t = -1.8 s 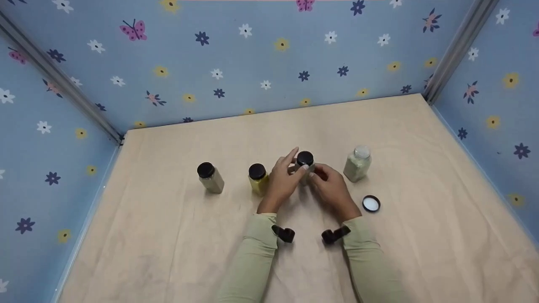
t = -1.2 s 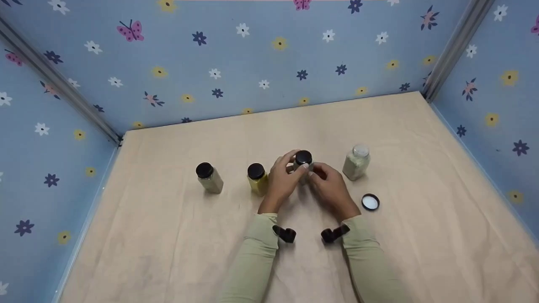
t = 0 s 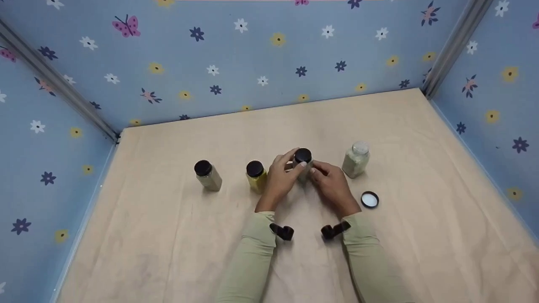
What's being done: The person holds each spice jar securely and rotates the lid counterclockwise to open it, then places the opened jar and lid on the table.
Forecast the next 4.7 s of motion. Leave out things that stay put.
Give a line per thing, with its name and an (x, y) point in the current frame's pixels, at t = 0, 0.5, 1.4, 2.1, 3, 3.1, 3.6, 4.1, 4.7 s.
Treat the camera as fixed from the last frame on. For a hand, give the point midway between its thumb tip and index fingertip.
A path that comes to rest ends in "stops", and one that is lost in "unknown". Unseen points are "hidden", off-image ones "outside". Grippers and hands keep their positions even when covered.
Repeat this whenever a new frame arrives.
black lid of green spice jar: (303, 156) (302, 156) (303, 155) (304, 154) (300, 165) (299, 167) (300, 181) (302, 185) (308, 191)
left hand: (296, 152) (293, 150) (297, 150) (297, 148) (294, 161) (294, 163) (296, 176) (298, 181) (305, 186)

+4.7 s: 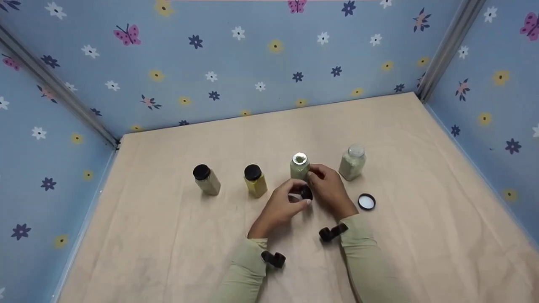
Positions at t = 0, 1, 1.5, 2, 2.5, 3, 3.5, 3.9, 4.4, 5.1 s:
black lid of green spice jar: (306, 194) (312, 201) (315, 204) stops
left hand: (302, 189) (311, 197) (313, 202) (313, 202) (310, 202) (292, 194) (273, 193) (262, 192) (249, 191) (237, 176)
right hand: (301, 166) (301, 166) (301, 166) (301, 166) (304, 165) (301, 169) (286, 177) (268, 178) (259, 173) (255, 174)

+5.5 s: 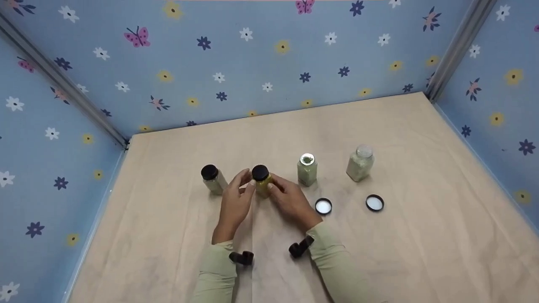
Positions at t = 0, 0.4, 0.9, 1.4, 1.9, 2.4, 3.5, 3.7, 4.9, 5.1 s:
left hand: (246, 170) (249, 171) (253, 166) (254, 165) (256, 166) (256, 166) (252, 168) (251, 168) (256, 166) (257, 166)

